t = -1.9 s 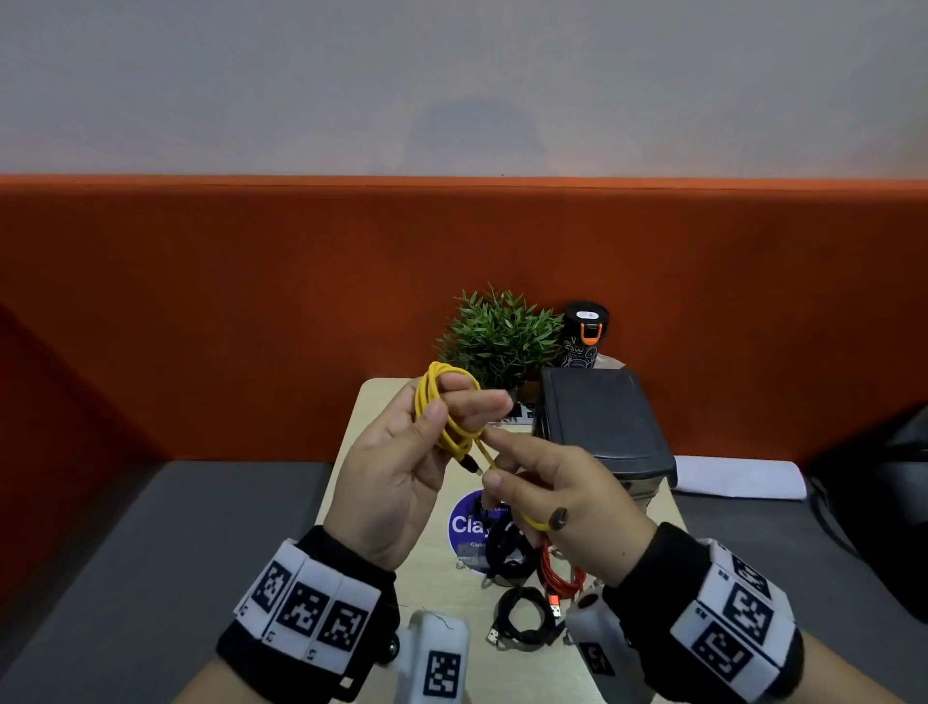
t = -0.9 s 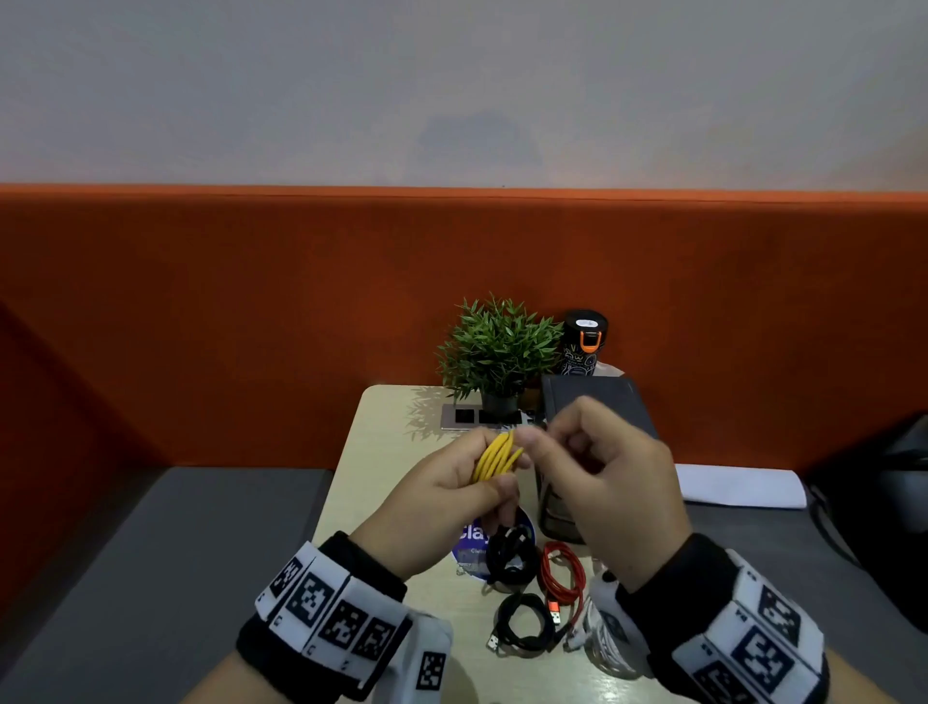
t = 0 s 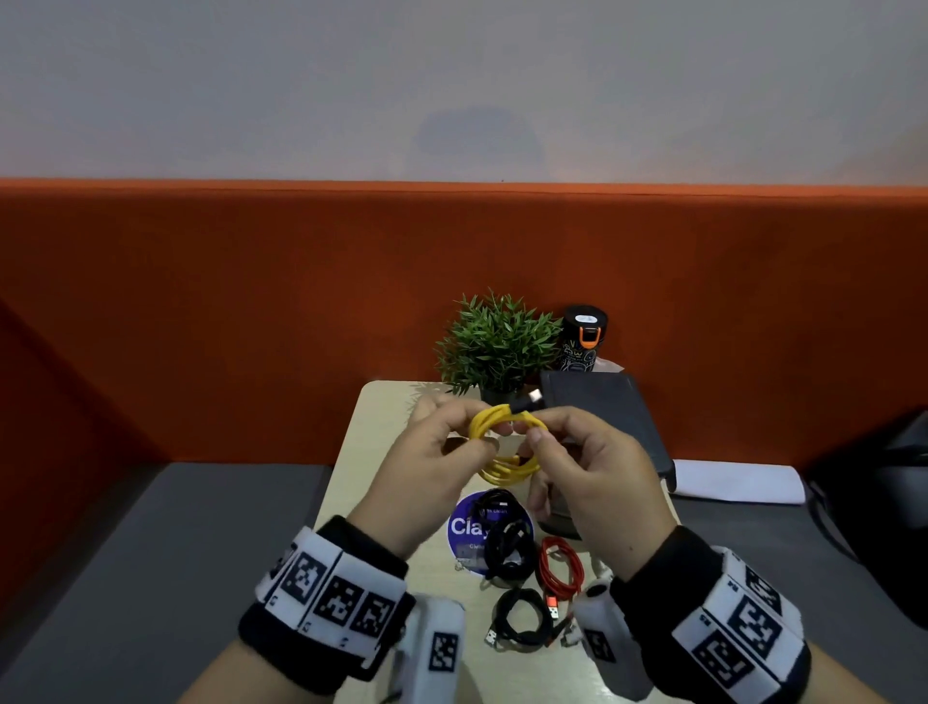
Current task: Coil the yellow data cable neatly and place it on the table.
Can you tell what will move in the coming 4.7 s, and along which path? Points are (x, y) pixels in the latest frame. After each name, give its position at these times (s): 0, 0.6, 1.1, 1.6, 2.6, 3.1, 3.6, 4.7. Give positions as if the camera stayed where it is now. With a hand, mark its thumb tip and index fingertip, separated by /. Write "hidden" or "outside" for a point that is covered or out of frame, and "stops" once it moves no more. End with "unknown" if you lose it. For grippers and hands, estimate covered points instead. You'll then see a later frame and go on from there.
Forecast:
yellow data cable: (503, 443) (521, 435) (510, 446) (491, 451) (547, 424) (550, 414) (504, 439) (514, 426)
left hand: (497, 439)/(515, 432) (464, 415)/(448, 395) (478, 440)/(492, 432) (518, 461)/(501, 402) (523, 501)/(532, 490) (493, 502)/(495, 490) (487, 472)/(496, 441) (520, 449)/(501, 398)
right hand: (532, 428)/(515, 438) (550, 428)/(532, 439) (537, 429)/(514, 430) (521, 436)/(494, 418) (574, 408)/(553, 411) (582, 401)/(560, 402) (534, 425)/(512, 423) (542, 418)/(536, 387)

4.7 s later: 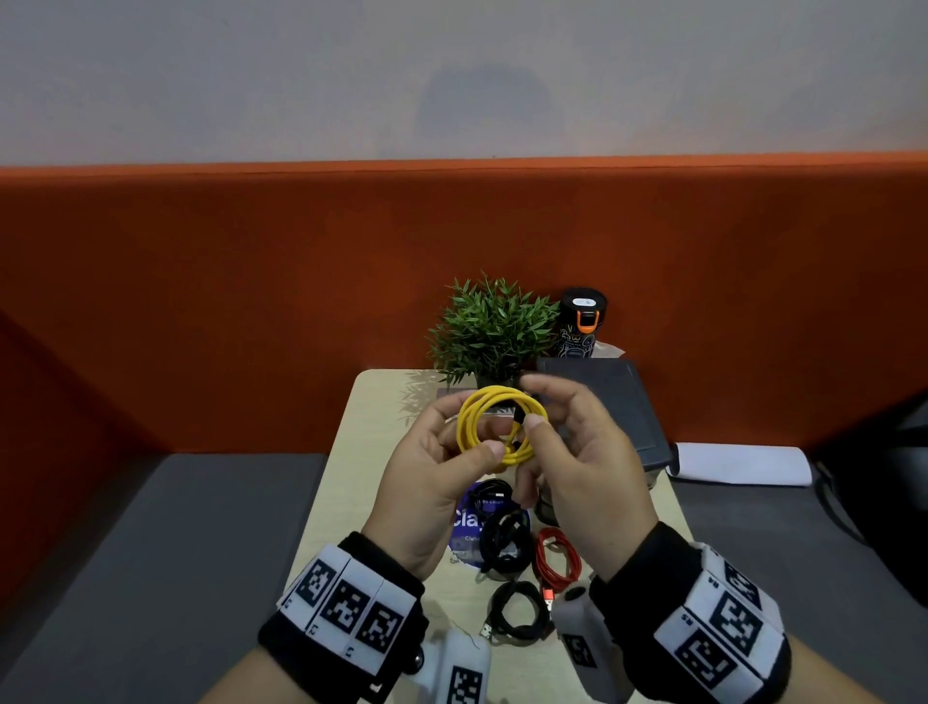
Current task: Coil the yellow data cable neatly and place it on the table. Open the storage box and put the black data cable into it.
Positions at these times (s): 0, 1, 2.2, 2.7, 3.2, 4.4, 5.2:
yellow data cable: (500, 424) (518, 444) (554, 684) (557, 696) stops
thick black coiled cable: (506, 541) (506, 541) (509, 541) (507, 549) (496, 552) (626, 510) (600, 473)
clear plastic drawer: hidden hidden (600, 479) (600, 479) (598, 478) (634, 529) (613, 523)
left hand: (505, 450)/(486, 394) (511, 457)/(504, 408) (485, 581)/(517, 569) (490, 582)/(508, 578) (482, 582)/(502, 582) (591, 533)/(607, 552) (590, 501)/(582, 500)
right hand: (528, 415)/(521, 383) (532, 457)/(523, 425) (571, 662)/(571, 660) (623, 511)/(616, 479) (612, 507)/(606, 470) (647, 595)/(640, 602) (637, 598)/(631, 599)

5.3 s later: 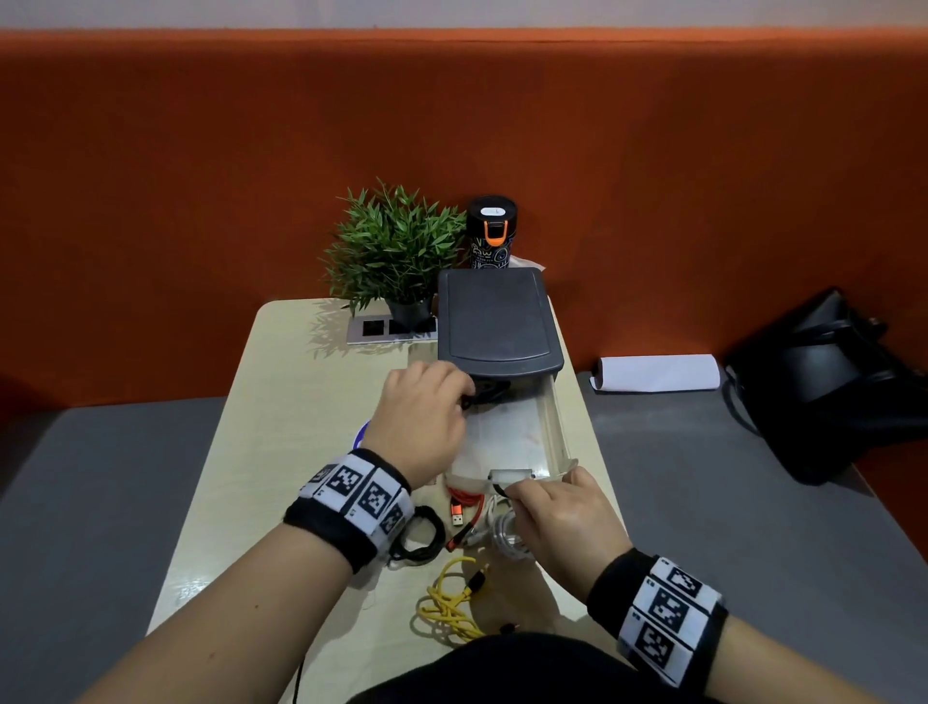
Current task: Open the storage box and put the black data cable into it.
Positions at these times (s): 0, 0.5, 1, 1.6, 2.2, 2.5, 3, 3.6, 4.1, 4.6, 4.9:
black coiled cable: (405, 428) (411, 429) (388, 431) (498, 446) (512, 424) (516, 419) (531, 423) (531, 423) (531, 423) hidden hidden
small black coiled cable: (419, 536) (419, 536) (419, 536) (419, 536) (417, 534) (394, 485) (518, 446) (511, 437) (497, 442) hidden hidden
clear plastic drawer: (506, 435) (499, 435) (499, 435) (502, 441) (502, 441) (502, 441) (512, 437) (512, 440) (506, 442) (503, 406) (496, 390)
left hand: (456, 407)/(469, 391) (390, 469)/(413, 456) (372, 454)/(384, 455) (473, 463)/(494, 442) (412, 578)/(414, 547) (400, 499)/(400, 490) (495, 464)/(514, 451) (479, 467)/(506, 452) (462, 407)/(494, 365) (420, 394)/(467, 343) (413, 398)/(467, 345)
right hand: (528, 504)/(521, 507) (516, 496)/(514, 500) (529, 486)/(545, 485) (514, 469)/(505, 451) (514, 446)/(520, 430) (523, 429)/(526, 430) (569, 396)/(557, 379) (541, 443)/(559, 396) (541, 483)/(535, 411) (538, 421)/(533, 341) (537, 380)/(526, 343)

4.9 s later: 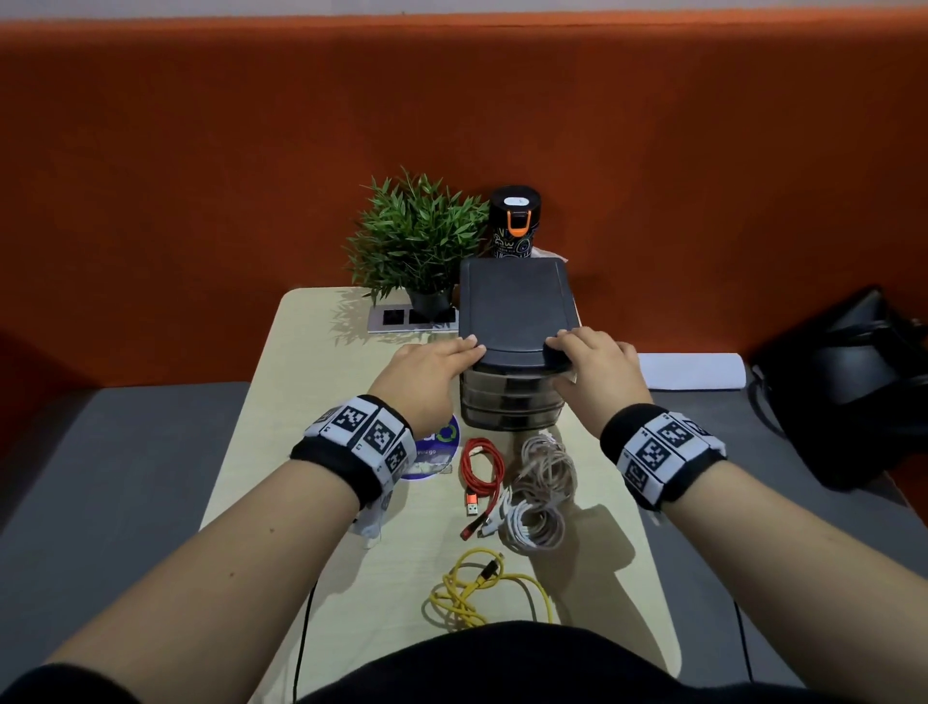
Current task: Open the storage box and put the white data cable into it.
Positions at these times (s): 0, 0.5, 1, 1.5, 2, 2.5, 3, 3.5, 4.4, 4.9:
white cable bundle: (544, 464) (544, 464) (537, 468) (543, 478) (577, 479) (549, 443) (527, 440) (524, 435) (516, 435) (512, 435)
clear plastic drawer: (513, 402) (513, 402) (516, 404) (512, 407) (512, 419) (511, 446) (516, 454) stops
left hand: (432, 386)/(487, 335) (444, 413)/(484, 385) (496, 440)/(521, 392) (494, 448)/(513, 404) (484, 484)/(513, 425) (482, 527)/(515, 484) (479, 432)/(486, 417) (485, 430)/(475, 401) (487, 425)/(497, 413) (480, 443)/(486, 413)
right hand: (557, 372)/(547, 335) (590, 396)/(570, 391) (569, 493)/(541, 436) (571, 472)/(544, 441) (603, 467)/(579, 455) (563, 427)/(553, 423) (539, 427)/(532, 430) (549, 422)/(555, 437) (543, 420)/(537, 403) (535, 447)/(518, 412)

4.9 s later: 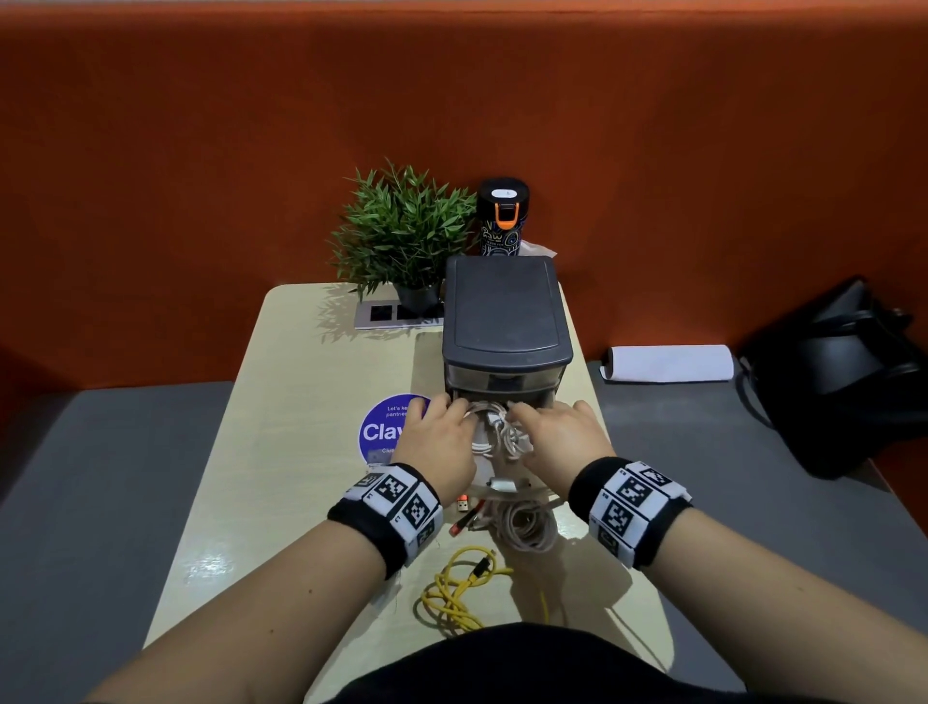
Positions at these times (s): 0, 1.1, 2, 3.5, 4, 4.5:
white cable bundle: (502, 431) (512, 401) stops
white coiled cable bundle: (525, 524) (521, 523) (532, 515) (505, 425) (504, 435) (504, 440)
left hand: (471, 440)/(476, 409) (484, 467)/(481, 468) (484, 466)/(480, 464) (499, 422)/(485, 398) (483, 414)/(502, 399) (476, 416)/(495, 412)
right hand: (526, 443)/(508, 408) (533, 495)/(522, 506) (549, 534)/(562, 538) (495, 437)/(529, 453) (532, 420)/(530, 413) (532, 413)/(549, 408)

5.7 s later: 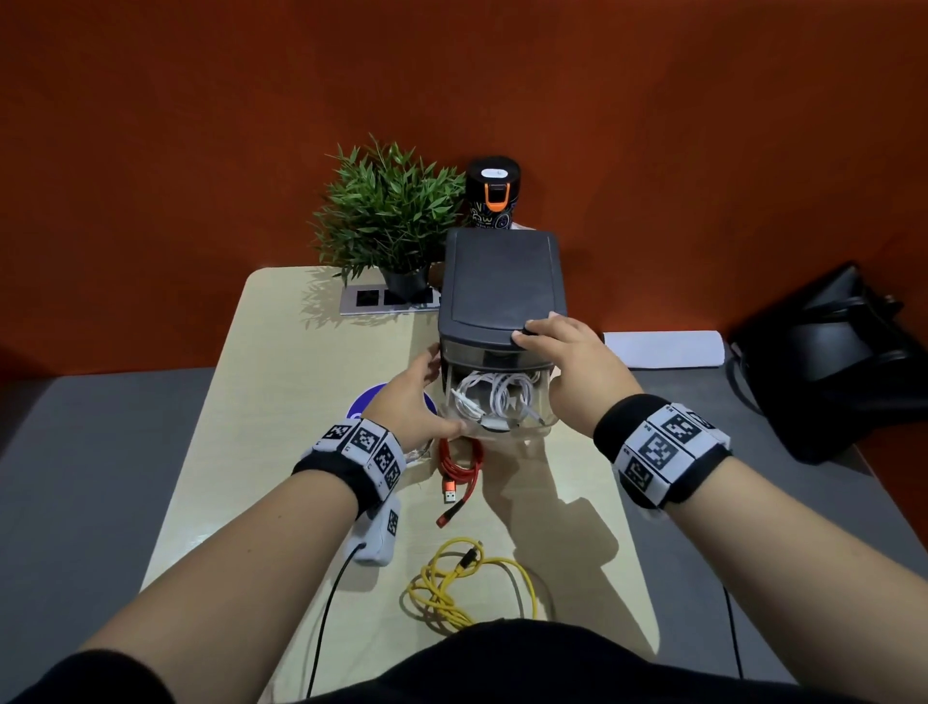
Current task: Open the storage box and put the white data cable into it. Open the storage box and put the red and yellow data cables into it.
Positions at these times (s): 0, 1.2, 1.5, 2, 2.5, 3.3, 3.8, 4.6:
white coiled cable bundle: (496, 401) (496, 401) (518, 413) (524, 402) (494, 401) hidden hidden hidden
red data cable: (460, 464) (460, 464) (460, 464) (460, 464) (460, 464) (460, 464) (447, 492) (488, 472)
clear plastic drawer: (497, 406) (500, 419) (514, 418) (514, 418) (496, 407) stops
clear plastic drawer: hidden hidden hidden hidden hidden (492, 421) (494, 420) (504, 464)
left hand: (470, 425)/(439, 338) (465, 432)/(455, 431) (484, 444)/(506, 393) (495, 418)/(512, 388) (478, 420)/(443, 348) (435, 409)/(426, 347) (449, 494)/(447, 459) (483, 457)/(496, 438)
right hand: (566, 375)/(515, 331) (529, 355)/(509, 316) (527, 355)/(509, 315) (529, 361)/(509, 320) (529, 360)/(508, 320) (547, 365)/(512, 350) (530, 462)/(499, 413) (508, 532)/(501, 516)

